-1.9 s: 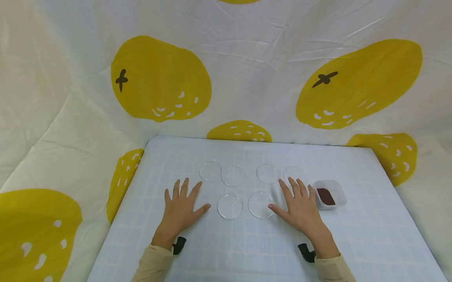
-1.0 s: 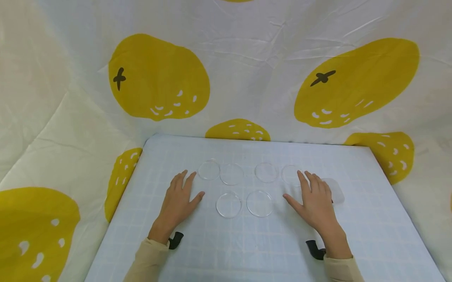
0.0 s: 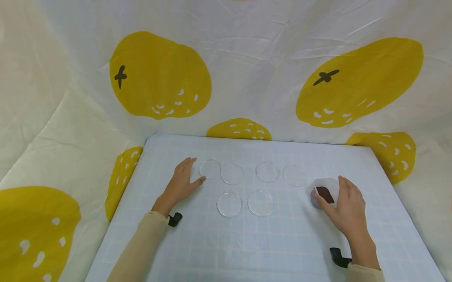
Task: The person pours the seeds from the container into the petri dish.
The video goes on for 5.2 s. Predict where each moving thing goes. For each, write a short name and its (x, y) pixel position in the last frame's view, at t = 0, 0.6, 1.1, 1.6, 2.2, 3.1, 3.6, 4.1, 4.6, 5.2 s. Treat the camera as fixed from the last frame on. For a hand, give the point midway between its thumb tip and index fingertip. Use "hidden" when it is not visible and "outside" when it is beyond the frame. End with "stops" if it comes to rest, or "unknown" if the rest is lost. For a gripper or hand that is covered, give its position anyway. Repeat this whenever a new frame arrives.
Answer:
translucent plastic seed container: (326, 193) (326, 193) (329, 192) (328, 192) (327, 189) (307, 180) (294, 172) (285, 167) (276, 165) (264, 161)
right hand: (331, 189) (338, 196) (333, 198) (334, 198) (331, 194) (311, 184) (298, 176) (290, 171) (280, 168) (267, 163)

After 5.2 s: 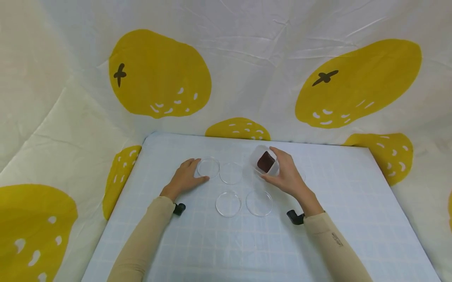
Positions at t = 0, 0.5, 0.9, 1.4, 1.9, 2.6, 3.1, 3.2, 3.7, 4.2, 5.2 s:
translucent plastic seed container: (263, 161) (253, 157) (245, 155) (236, 155) (226, 154) (220, 155) (216, 156) stops
right hand: (266, 163) (256, 158) (247, 156) (237, 154) (226, 154) (218, 157) (215, 159) stops

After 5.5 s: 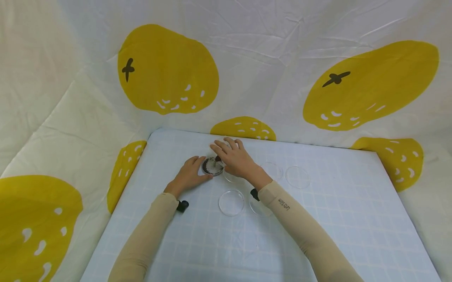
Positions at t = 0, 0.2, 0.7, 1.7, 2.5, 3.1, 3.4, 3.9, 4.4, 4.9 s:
translucent plastic seed container: (220, 156) (220, 156) (223, 155) (231, 156) (254, 160) (283, 164) (299, 164) (324, 168) (337, 172) (340, 175)
right hand: (217, 158) (217, 158) (219, 156) (231, 157) (255, 161) (287, 167) (305, 168) (331, 171) (344, 175) (346, 178)

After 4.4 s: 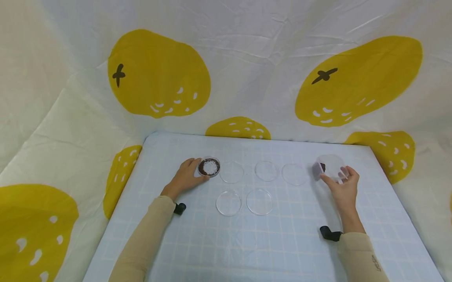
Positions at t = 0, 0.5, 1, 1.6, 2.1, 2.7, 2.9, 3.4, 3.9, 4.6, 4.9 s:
right hand: (338, 171) (340, 174) (342, 174) (338, 169) (293, 164) (263, 160) (255, 161) (239, 169) (234, 172) stops

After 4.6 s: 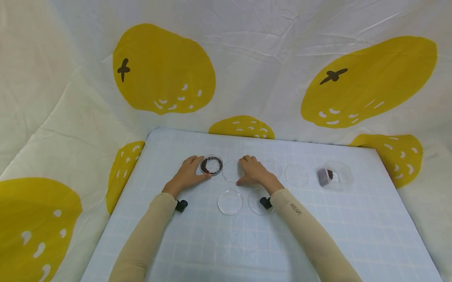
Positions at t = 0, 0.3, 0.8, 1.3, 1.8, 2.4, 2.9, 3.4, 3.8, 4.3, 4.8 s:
clear round petri dish lid: (234, 171) (234, 170) (234, 168) (232, 164) (228, 161) (223, 159) (218, 159) (215, 159) (213, 160) (209, 161) (209, 163)
right hand: (237, 173) (237, 170) (235, 166) (231, 162) (227, 160) (221, 158) (215, 158) (212, 158) (210, 159) (207, 160) (205, 161)

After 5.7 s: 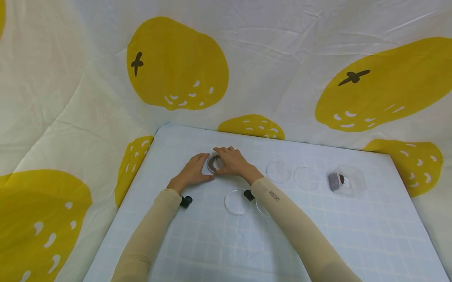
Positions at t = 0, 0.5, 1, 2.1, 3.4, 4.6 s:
left hand: (210, 166) (210, 166) (209, 164) (229, 183) (258, 179) (273, 168)
right hand: (213, 162) (212, 162) (218, 159) (256, 180) (332, 185) (358, 182)

